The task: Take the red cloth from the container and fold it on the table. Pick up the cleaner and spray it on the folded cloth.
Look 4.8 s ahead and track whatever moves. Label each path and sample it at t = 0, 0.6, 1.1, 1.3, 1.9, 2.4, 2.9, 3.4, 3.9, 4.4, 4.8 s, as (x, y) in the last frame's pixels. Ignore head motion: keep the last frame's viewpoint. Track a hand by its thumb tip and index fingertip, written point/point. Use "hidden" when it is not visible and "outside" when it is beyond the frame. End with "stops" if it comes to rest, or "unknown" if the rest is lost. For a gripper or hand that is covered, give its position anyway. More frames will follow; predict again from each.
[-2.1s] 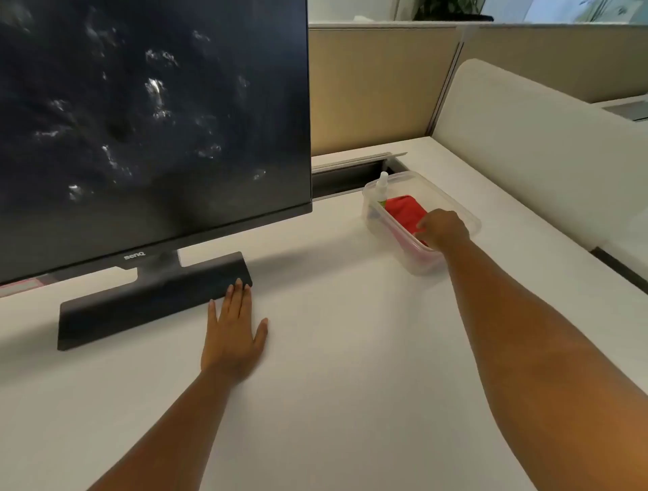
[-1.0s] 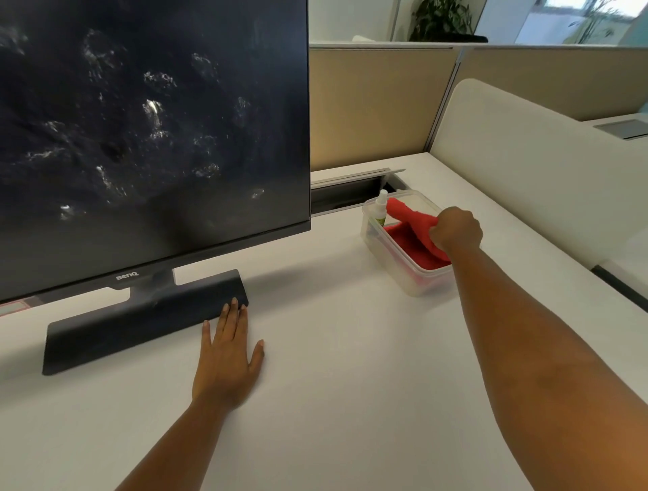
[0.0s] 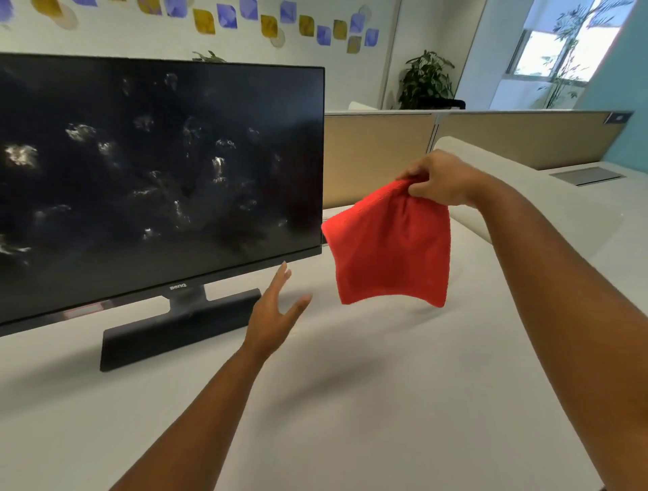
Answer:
red cloth: (391, 246) (268, 358) (203, 317) (221, 373) (241, 403) (235, 406) (241, 397) stops
small white spray bottle with green label: (377, 241) (377, 241) (377, 241) (377, 241) (377, 241) (377, 241) (377, 241) (377, 241) (378, 241) (384, 225) (369, 229)
left hand: (314, 290)/(282, 256) (211, 316)/(211, 309) (134, 359)/(143, 332) (176, 448)/(189, 419) (200, 417)/(166, 384) (199, 409)/(179, 372) (224, 401)/(203, 358) (257, 365)/(235, 330) (257, 364)/(234, 330) (260, 363)/(236, 326) (256, 353)/(239, 320)
right hand: (407, 189)/(385, 184) (278, 314)/(268, 292) (255, 295)/(246, 285) (285, 370)/(268, 364) (270, 360)/(277, 355) (254, 359)/(258, 327) (241, 374)/(248, 340) (345, 251)/(348, 244) (374, 231)/(385, 229) (385, 211)/(394, 208) (357, 218)/(365, 208)

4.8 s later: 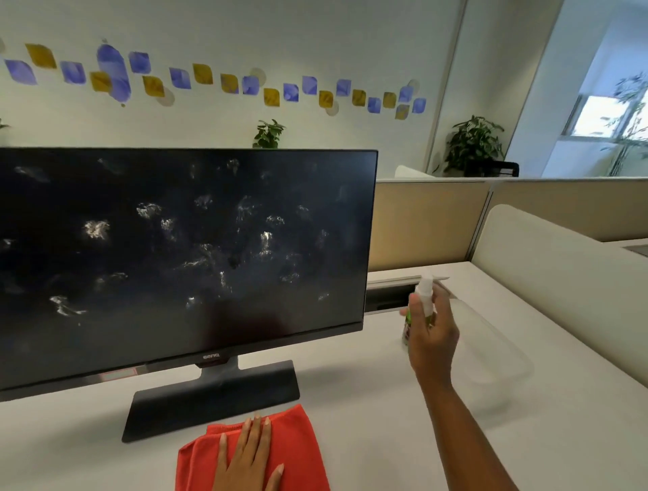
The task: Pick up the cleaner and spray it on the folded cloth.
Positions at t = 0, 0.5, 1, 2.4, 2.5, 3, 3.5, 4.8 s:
small white spray bottle with green label: (418, 312) (275, 416) (242, 432) (288, 465) (286, 468) (242, 476) (286, 453) outside
left hand: (280, 449)/(266, 402) (281, 452)/(287, 422) (259, 468)/(240, 443) outside/(172, 461) outside/(170, 461) outside/(174, 462) outside/(179, 464) outside/(174, 464)
right hand: (405, 301)/(415, 289) (281, 374)/(255, 382) (247, 391)/(231, 379) (267, 443)/(276, 403) (266, 449)/(269, 401) (232, 470)/(222, 431) (280, 449)/(273, 409) outside/(289, 463)

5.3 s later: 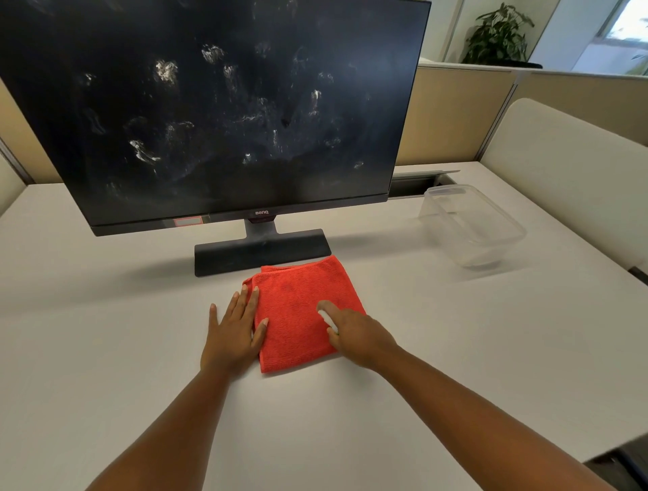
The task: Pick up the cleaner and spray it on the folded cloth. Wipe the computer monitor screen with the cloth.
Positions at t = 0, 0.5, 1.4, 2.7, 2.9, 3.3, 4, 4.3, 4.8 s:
red cloth: (306, 314) (306, 314) (306, 314) (313, 313) (311, 313) (301, 307) (223, 184) (177, 101) (155, 79)
small white spray bottle with green label: (333, 325) (351, 288) (379, 249) stops
left hand: (265, 317)/(247, 285) (264, 318)/(250, 285) (267, 318)/(251, 284) (270, 316)/(250, 284) (269, 323)/(251, 286) (240, 316)/(222, 277) (103, 165)/(69, 114) (20, 46)/outside (7, 11)/outside
right hand: (326, 327)/(315, 301) (343, 287)/(340, 266) (367, 248)/(377, 222) (337, 282)/(352, 287) (320, 288)/(337, 288) (302, 271)/(309, 274) (236, 150)/(247, 151) (179, 72)/(190, 62) (110, 87)/(166, 39)

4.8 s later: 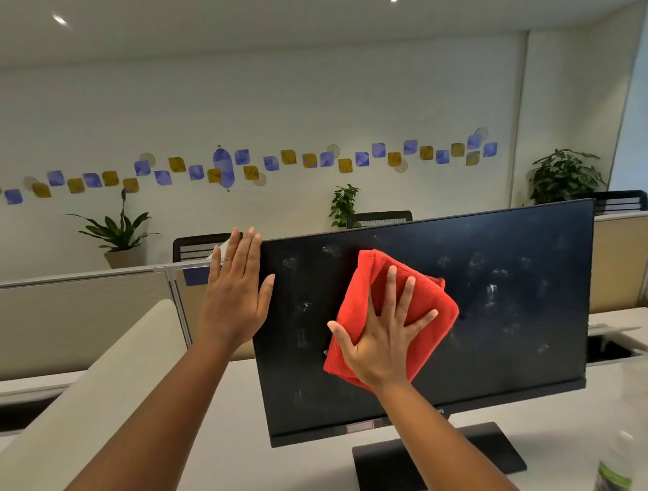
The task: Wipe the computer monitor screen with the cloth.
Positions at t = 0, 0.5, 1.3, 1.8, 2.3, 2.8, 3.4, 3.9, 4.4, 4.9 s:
red cloth: (388, 317) (341, 281) (319, 307) (306, 355) (319, 418) (411, 420) (391, 284) (418, 273) (468, 264) (373, 333)
left hand: (271, 272)/(257, 234) (260, 263)/(254, 234) (260, 252)/(259, 232) (269, 265)/(256, 236) (281, 271)/(254, 233) (284, 270)/(254, 231) (297, 257)/(279, 226) (304, 266)/(278, 227) stops
right hand: (329, 315)/(369, 269) (289, 284)/(306, 236) (277, 325)/(263, 278) (276, 389)/(260, 342) (310, 452)/(281, 424) (396, 463)/(360, 436) (363, 290)/(347, 254) (368, 270)/(380, 228) (403, 248)/(441, 215) (334, 359)/(324, 315)

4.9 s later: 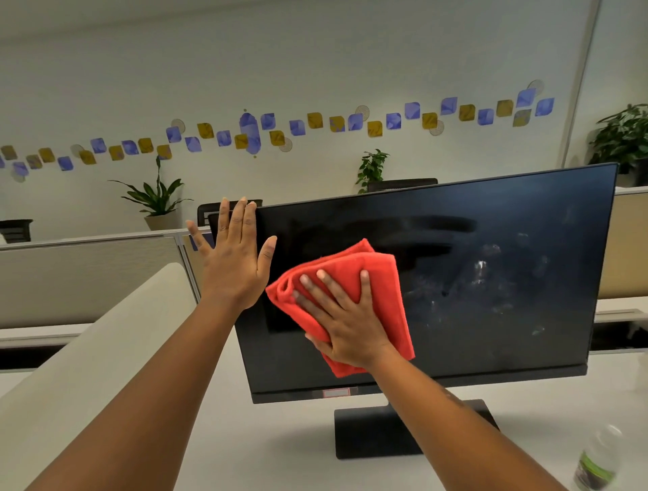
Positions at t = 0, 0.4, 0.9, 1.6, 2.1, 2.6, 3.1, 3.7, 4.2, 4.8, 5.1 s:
red cloth: (346, 307) (390, 305) (346, 307) (455, 297) (462, 238) (582, 228) (533, 238) (575, 242) (441, 286) (502, 305) (565, 220)
left hand: (271, 235)/(247, 197) (277, 235)/(250, 194) (277, 235)/(248, 196) (298, 227)/(271, 189) (385, 215)/(363, 179) (394, 216)/(368, 180) (393, 218)/(367, 179) (392, 218)/(368, 178) (395, 216)/(366, 178) stops
right hand: (309, 328)/(300, 286) (346, 312)/(344, 269) (308, 325)/(297, 283) (428, 284)/(431, 251) (404, 235)/(431, 186) (547, 199)/(600, 169) (482, 221)/(520, 184) (544, 209)/(606, 184) (383, 284)/(409, 241) (456, 294)/(476, 252) (518, 199)/(563, 159)

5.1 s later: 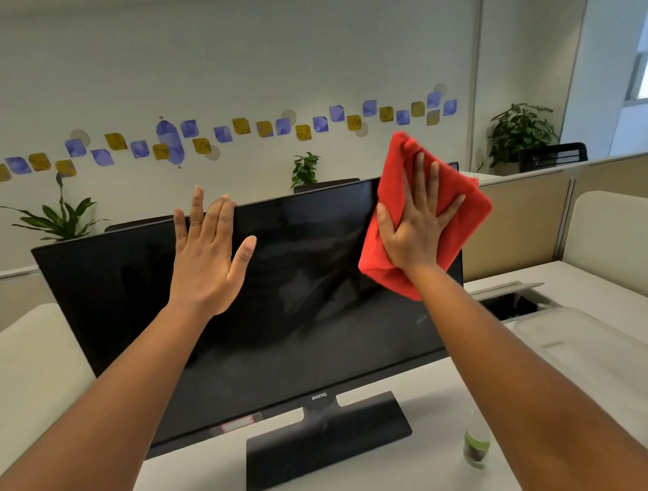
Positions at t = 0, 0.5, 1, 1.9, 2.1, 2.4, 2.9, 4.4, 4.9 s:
red cloth: (422, 217) (437, 315) (368, 348) (355, 302) (315, 323) (322, 337) (261, 307) (188, 420) (286, 418)
left hand: (254, 233)/(228, 192) (258, 233)/(230, 192) (259, 234)/(228, 193) (257, 235)/(226, 191) (255, 239)/(226, 192) (177, 260)/(141, 210) (88, 268)/(65, 231) (94, 271)/(62, 230) (90, 272)/(60, 232)
right hand: (382, 200)/(414, 160) (422, 288)/(462, 277) (345, 320)/(389, 301) (308, 290)/(344, 253) (265, 334)/(275, 287) (276, 348)/(279, 303) (204, 316)/(208, 266) (174, 458)/(131, 440) (276, 458)/(233, 433)

